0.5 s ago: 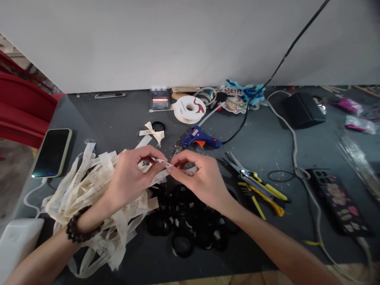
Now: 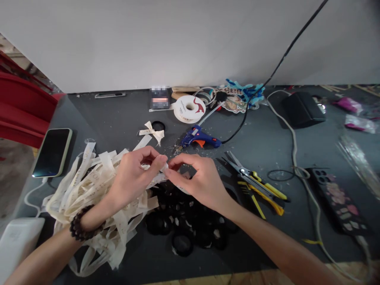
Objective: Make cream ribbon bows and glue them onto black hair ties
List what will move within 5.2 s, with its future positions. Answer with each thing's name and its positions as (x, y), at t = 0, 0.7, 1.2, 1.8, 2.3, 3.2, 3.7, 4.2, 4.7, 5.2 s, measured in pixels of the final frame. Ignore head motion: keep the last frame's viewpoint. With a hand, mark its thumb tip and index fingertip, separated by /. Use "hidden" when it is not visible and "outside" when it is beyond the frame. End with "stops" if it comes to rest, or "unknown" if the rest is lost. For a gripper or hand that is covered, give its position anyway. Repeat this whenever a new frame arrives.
cream ribbon bow: (164, 168) (165, 167) (173, 162) (170, 166) (170, 165) (165, 164) (165, 164) (167, 166) (168, 165) (169, 168)
left hand: (167, 157)/(161, 169) (166, 157)/(161, 171) (175, 166)/(167, 159) (171, 176)/(166, 163) (166, 170)/(165, 162) (175, 168)/(170, 158) (175, 167)/(167, 163) (174, 161)/(164, 160) (174, 166)/(171, 166) (175, 169)/(172, 169)
right hand: (167, 172)/(169, 172) (169, 171)/(171, 174) (173, 162)/(174, 167) (171, 165)/(172, 162) (171, 161)/(170, 162) (168, 166)/(171, 157) (175, 162)/(179, 150) (175, 159)/(174, 159) (173, 159)/(174, 151) (170, 162)/(174, 153)

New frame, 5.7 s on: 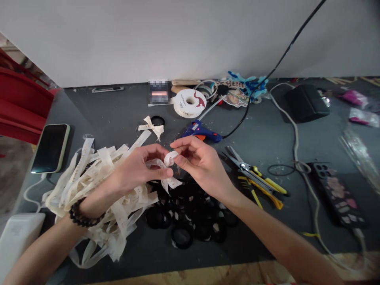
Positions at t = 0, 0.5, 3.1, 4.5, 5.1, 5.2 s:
cream ribbon bow: (169, 165) (167, 162) (168, 158) (168, 157) stops
left hand: (179, 171)/(172, 162) (176, 170)/(170, 165) (174, 166)/(165, 168) (176, 160)/(167, 162) (172, 160)/(167, 161) (171, 159)/(166, 161)
right hand: (169, 157)/(171, 148) (167, 164)/(169, 147) unknown

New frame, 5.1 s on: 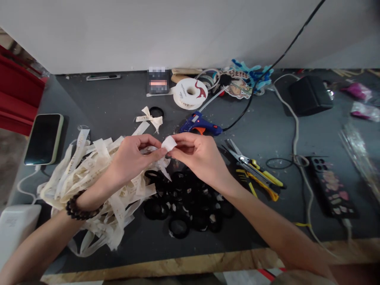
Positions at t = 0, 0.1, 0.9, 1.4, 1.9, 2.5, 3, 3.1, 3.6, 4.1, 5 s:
cream ribbon bow: (167, 147) (168, 147) (166, 146) (168, 149) (163, 145) (167, 148) (170, 158) (169, 159) (161, 146) (165, 146) (164, 143)
left hand: (170, 152)/(164, 153) (169, 151)/(164, 153) (165, 148)/(165, 147) (167, 152)/(163, 149) (164, 147)/(166, 148) (168, 154)/(166, 149) (175, 161)/(167, 147) (174, 160)/(166, 147) (170, 147)/(162, 135) (172, 150)/(168, 148) (169, 144)/(167, 147)
right hand: (168, 151)/(165, 143) (169, 151)/(164, 141) (167, 150)/(169, 137) (170, 149)/(167, 134) (168, 150)/(167, 132) (168, 151)/(169, 131) (166, 147)/(169, 134) (166, 146)/(170, 131) (167, 150)/(169, 134) (170, 146)/(173, 128) (173, 136)/(180, 118)

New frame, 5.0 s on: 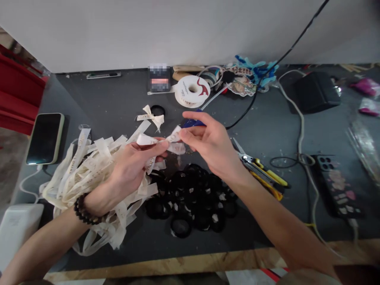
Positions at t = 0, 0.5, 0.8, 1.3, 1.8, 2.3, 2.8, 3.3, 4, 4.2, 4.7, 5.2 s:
left hand: (171, 143)/(169, 146) (163, 135)/(160, 146) (167, 140)/(162, 143) (170, 145)/(164, 140) (165, 136)/(155, 147) (162, 136)/(157, 145) (164, 138)/(157, 145) (163, 139)/(150, 138) (168, 138)/(164, 131) (164, 135)/(159, 141) (171, 140)/(163, 129) (172, 153)/(167, 150)
right hand: (176, 135)/(182, 117) (164, 155)/(169, 151) (164, 161)/(168, 155) (172, 145)/(174, 145) (172, 143)/(175, 141) (174, 141)/(176, 140) (173, 143)/(179, 143) (172, 142)/(174, 142) (173, 140)/(177, 139) (175, 139)/(176, 137) (172, 142)/(177, 141) (174, 140)/(174, 139)

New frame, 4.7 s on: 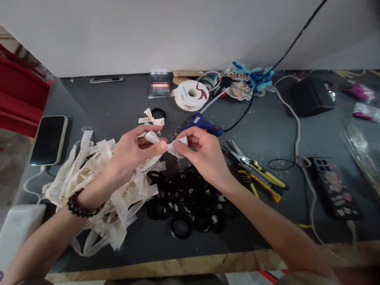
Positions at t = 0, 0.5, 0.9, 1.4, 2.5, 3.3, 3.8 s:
cream ribbon bow: (169, 146) (167, 150) (174, 165) (173, 156) (171, 154) stops
left hand: (171, 142)/(163, 132) (172, 154)/(167, 152) (172, 164)/(175, 168) (170, 163)/(172, 168) (165, 158)/(167, 159) stops
right hand: (172, 144)/(176, 143) (174, 142)/(174, 141) (198, 130)/(205, 121) (199, 132)/(207, 126) (201, 132)/(212, 128) (202, 136)/(206, 132) (202, 135)/(205, 134)

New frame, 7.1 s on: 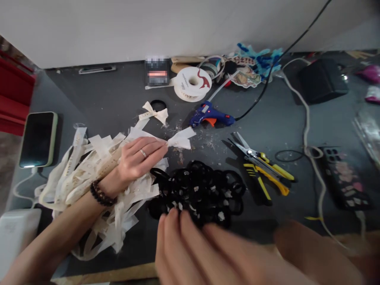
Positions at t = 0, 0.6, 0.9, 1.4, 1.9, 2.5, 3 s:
cream ribbon bow: (170, 142) (166, 140) (167, 140) (159, 131) (107, 98) (125, 106) (162, 138)
black hair tie with cream bow: (158, 170) (168, 171) (164, 192) (162, 173) (154, 123) (151, 108) (148, 95)
left hand: (160, 154)/(170, 152) (154, 151)/(166, 147) (149, 149)/(166, 145) (149, 137)/(153, 137) (114, 97)/(102, 105) (134, 112)/(120, 115) (158, 141)/(155, 141)
right hand: (167, 224)/(159, 214) (178, 178)/(185, 177) (178, 184)/(177, 189) (170, 163)/(159, 168) (166, 121)/(162, 119) (171, 146)/(171, 148) (185, 187)/(186, 184)

